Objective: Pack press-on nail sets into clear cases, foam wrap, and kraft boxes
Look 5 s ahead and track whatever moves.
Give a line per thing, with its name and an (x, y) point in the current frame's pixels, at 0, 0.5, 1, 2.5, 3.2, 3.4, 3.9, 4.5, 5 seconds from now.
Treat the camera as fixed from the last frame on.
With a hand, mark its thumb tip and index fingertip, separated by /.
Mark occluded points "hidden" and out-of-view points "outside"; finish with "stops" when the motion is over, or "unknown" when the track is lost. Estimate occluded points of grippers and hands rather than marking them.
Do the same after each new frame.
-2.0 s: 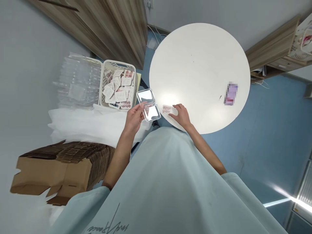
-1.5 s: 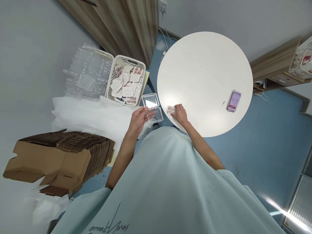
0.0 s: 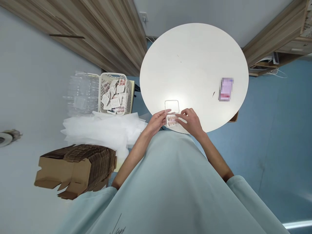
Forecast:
clear hinged plastic case: (172, 113) (173, 119) (169, 119) (159, 106) (160, 109) (157, 110) stops
pink press-on nail card: (172, 121) (173, 126) (169, 119) (159, 106) (157, 109) stops
white foam wrap sheet: hidden hidden hidden hidden hidden hidden (96, 133) (75, 137) (131, 100)
left hand: (169, 111)/(172, 110) (167, 119)/(171, 116) (159, 113)/(164, 112) (152, 111)/(152, 110) (140, 119)/(141, 116) (117, 130)/(114, 126) (110, 138)/(111, 133) (93, 138)/(99, 133) (144, 115)/(138, 105)
right hand: (176, 118)/(174, 115) (175, 102)/(175, 110) (169, 126)/(170, 122) (159, 111)/(160, 116) (154, 115)/(160, 120) (140, 118)/(149, 122) (111, 129)/(119, 130) (92, 131)/(103, 124) (152, 107)/(156, 109)

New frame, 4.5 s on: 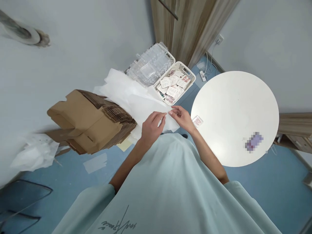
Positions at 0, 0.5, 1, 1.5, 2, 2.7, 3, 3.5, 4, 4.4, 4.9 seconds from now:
clear hinged plastic case: (197, 121) (197, 121) (197, 121) (197, 121) (199, 121) (208, 132) (211, 140) (211, 140) (211, 138) stops
pink press-on nail card: (197, 121) (197, 121) (197, 121) (197, 121) (203, 126) (212, 134) (214, 142) (214, 142) (214, 140) (212, 140) (211, 140)
white foam wrap sheet: (146, 104) (217, 111) (243, 139) (228, 139) (224, 135) (224, 135) (223, 134) (224, 135) (228, 131) (221, 127) (220, 129)
left hand: (165, 117)/(167, 115) (220, 129)/(210, 116) (248, 147)/(241, 144) (222, 140)/(220, 135) (202, 127)/(205, 120) (209, 137)/(216, 131) (209, 144)/(216, 141) (208, 142)/(216, 139) (210, 141)/(213, 135) (211, 138)/(208, 138) (208, 134)/(206, 135)
right hand: (169, 111)/(169, 108) (231, 129)/(225, 129) (246, 147)/(240, 143) (236, 142)/(229, 143) (231, 137)/(228, 139) (227, 146)/(231, 142) (228, 145)/(231, 141) (222, 153)/(221, 154) (217, 145)/(215, 146) (207, 142)/(205, 142) (214, 143)/(213, 145)

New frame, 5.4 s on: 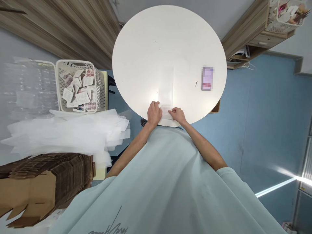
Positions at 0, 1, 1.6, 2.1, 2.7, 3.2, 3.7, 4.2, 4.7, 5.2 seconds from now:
white foam wrap sheet: (166, 94) (167, 99) (167, 98) (168, 97) (168, 103) (167, 98) (167, 97) (170, 108) (169, 102) (166, 102)
left hand: (160, 108)/(161, 103) (168, 120)/(172, 113) (165, 108)/(161, 105) (164, 105)/(166, 99) (171, 118)/(169, 108) (164, 106)/(163, 108) (164, 103)/(168, 97) (170, 119)/(169, 109) (166, 105)/(164, 108) (162, 106)/(157, 102)
right hand: (169, 111)/(170, 113) (179, 118)/(172, 112) (174, 107)/(173, 106) (172, 106)/(171, 101) (172, 116)/(171, 109) (173, 103)/(173, 104) (171, 104)/(168, 96) (173, 116)/(171, 108) (174, 100)/(173, 98) (174, 104)/(170, 100)

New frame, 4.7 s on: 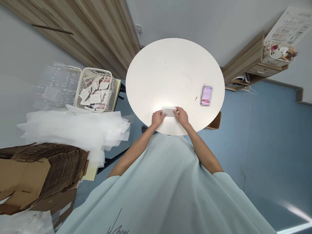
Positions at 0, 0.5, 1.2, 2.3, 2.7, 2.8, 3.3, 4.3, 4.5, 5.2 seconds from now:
white foam wrap sheet: (169, 112) (167, 111) (148, 112) stops
kraft cardboard mailer box: (19, 181) (19, 181) (19, 181) (19, 181) (15, 178) (16, 179) (20, 176) (2, 143) (108, 107) (174, 107)
left hand: (166, 114)/(164, 117) (162, 114)/(158, 110) (145, 120)/(145, 114) (44, 170)/(46, 162) (49, 178)/(49, 174) (47, 179)/(49, 174) (43, 175)/(53, 169) (17, 176)/(21, 157) (117, 132)/(129, 122) (172, 123)/(177, 122)
right hand: (174, 110)/(174, 109) (173, 114)/(170, 110) (149, 123)/(150, 116) (83, 141)/(85, 140) (40, 169)/(42, 170) (37, 173)/(38, 174) (62, 175)/(62, 171) (60, 134)/(80, 121) (138, 112)/(150, 103) (187, 117)/(188, 116)

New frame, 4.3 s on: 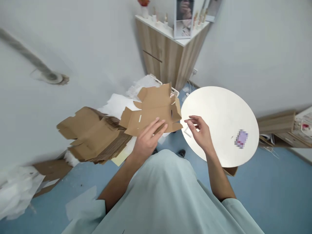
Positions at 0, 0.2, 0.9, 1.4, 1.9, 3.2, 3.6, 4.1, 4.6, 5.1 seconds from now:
kraft cardboard mailer box: (152, 112) (201, 117) (214, 135) (214, 134) (215, 133) (216, 134) (216, 134) (217, 134) stops
left hand: (157, 134)/(170, 125) (198, 135)/(209, 132) (207, 147)/(210, 148) (197, 142)/(202, 138) (200, 140)/(201, 140) (201, 136)/(202, 134) (200, 133)/(200, 129) (207, 137)/(203, 135) (203, 136)/(202, 137) (203, 135)/(202, 136)
right hand: (187, 122)/(188, 118) (219, 129)/(223, 126) (222, 148)/(223, 148) (221, 140)/(225, 135) (219, 138)/(224, 132) (211, 147)/(220, 134) (211, 146)/(220, 134) (211, 146)/(219, 134) (210, 148)/(219, 135) (223, 151)/(222, 151)

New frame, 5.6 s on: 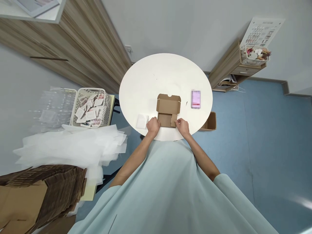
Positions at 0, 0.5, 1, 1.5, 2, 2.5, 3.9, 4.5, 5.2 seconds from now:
white foam wrap sheet: (142, 122) (142, 122) (142, 122) (144, 121) (160, 118) (168, 122) (167, 118) (167, 118) hidden
kraft cardboard mailer box: (168, 112) (168, 112) (168, 113) (168, 112) (168, 112) (168, 112) (168, 112) (169, 114) (169, 118)
left hand: (157, 121)/(157, 122) (158, 124)/(158, 125) (153, 121)/(150, 122) (145, 125)/(138, 123) (156, 120)/(154, 115) (163, 121)/(159, 115) (159, 109)/(152, 100) (161, 115)/(154, 103) (160, 127)/(160, 119)
right hand: (175, 121)/(176, 122) (178, 123)/(177, 122) (177, 122)/(180, 124) (179, 124)/(181, 127) (172, 120)/(174, 114) (173, 122)/(172, 121) (175, 107)/(180, 101) (177, 113)/(181, 103) (178, 128)/(179, 120)

